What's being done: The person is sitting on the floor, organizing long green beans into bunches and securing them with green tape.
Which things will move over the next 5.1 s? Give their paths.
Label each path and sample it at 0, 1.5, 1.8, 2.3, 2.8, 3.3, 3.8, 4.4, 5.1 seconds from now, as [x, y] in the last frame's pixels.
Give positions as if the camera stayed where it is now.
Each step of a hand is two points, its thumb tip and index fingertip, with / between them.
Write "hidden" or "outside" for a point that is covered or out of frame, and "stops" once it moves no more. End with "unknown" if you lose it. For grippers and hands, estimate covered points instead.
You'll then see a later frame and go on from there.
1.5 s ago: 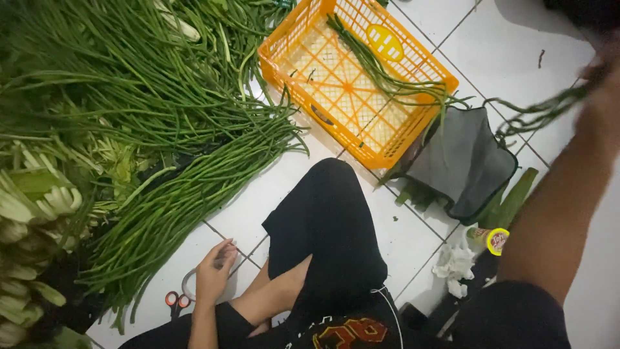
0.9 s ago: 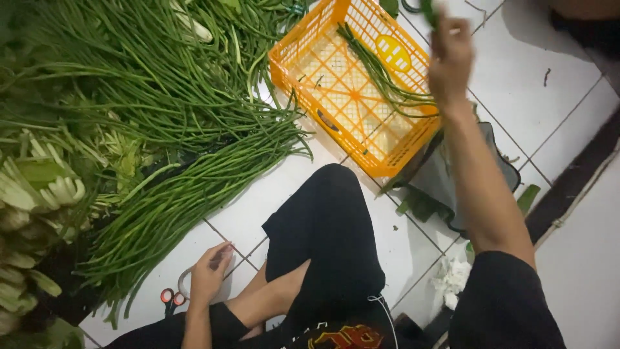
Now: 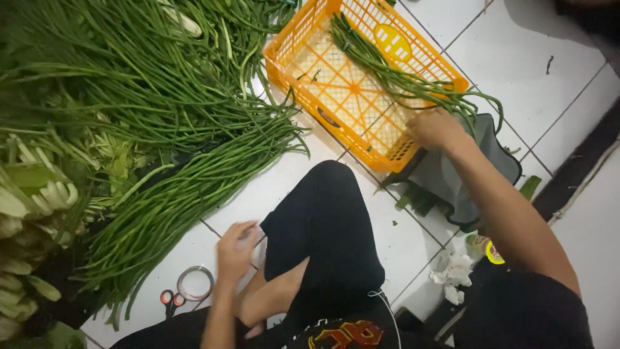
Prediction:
left hand: [257, 230]/[258, 221] [386, 176]/[388, 164] [286, 238]/[291, 230] [206, 275]/[200, 272] [188, 280]/[177, 277] [159, 249]/[162, 247] [148, 238]/[158, 232] [125, 252]/[135, 249] [75, 285]/[85, 263]
right hand: [411, 132]/[415, 132] [417, 149]/[420, 140] [349, 197]/[340, 184] [322, 192]/[316, 184] [315, 195]/[312, 189] [313, 192]/[310, 187] [186, 242]/[164, 236] [160, 246]/[157, 241] [205, 190]/[205, 186]

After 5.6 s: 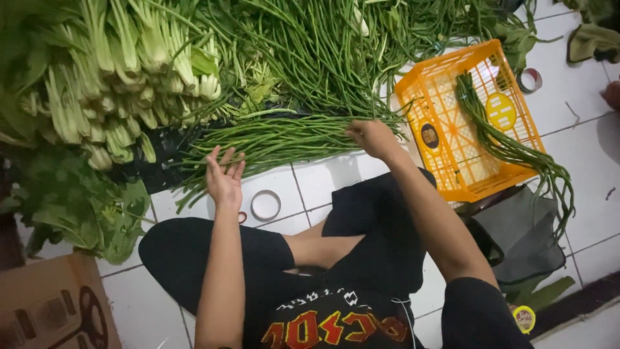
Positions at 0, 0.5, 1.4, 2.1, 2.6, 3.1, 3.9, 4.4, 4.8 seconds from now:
handful of loose long green beans: hidden hidden hidden hidden [258, 153] [263, 163] [259, 163] [261, 157] [274, 142]
left hand: [205, 158]/[218, 148] [217, 159]/[235, 148] [252, 171]/[247, 169] [245, 168]/[239, 170] [231, 156]/[233, 160] [224, 162]/[234, 162] [230, 158]/[234, 156] [228, 151]/[239, 151] [240, 122]/[255, 129]
right hand: [350, 134]/[350, 134] [312, 173]/[310, 169] [302, 114]/[307, 112] [256, 173]/[259, 159] [257, 158]/[257, 157] [253, 153]/[250, 145] [251, 141]/[248, 137] [261, 159]/[257, 156] [275, 159]/[268, 132]

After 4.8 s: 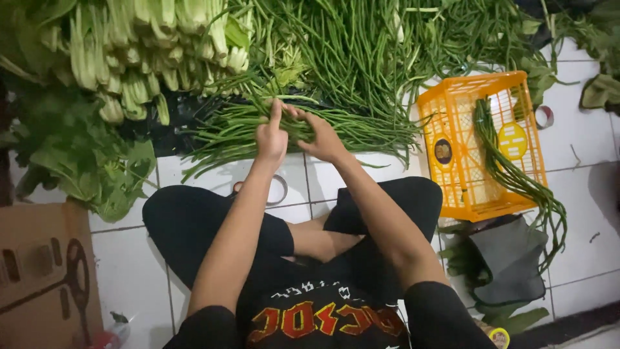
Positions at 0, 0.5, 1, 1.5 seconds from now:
handful of loose long green beans: [302, 126] [345, 113] [564, 110] [428, 162]
left hand: [277, 98]/[288, 108] [332, 151]/[327, 124] [334, 148]/[333, 117] [420, 144]/[432, 118]
right hand: [298, 144]/[296, 116] [333, 123]/[328, 109] outside [392, 150]/[395, 143]

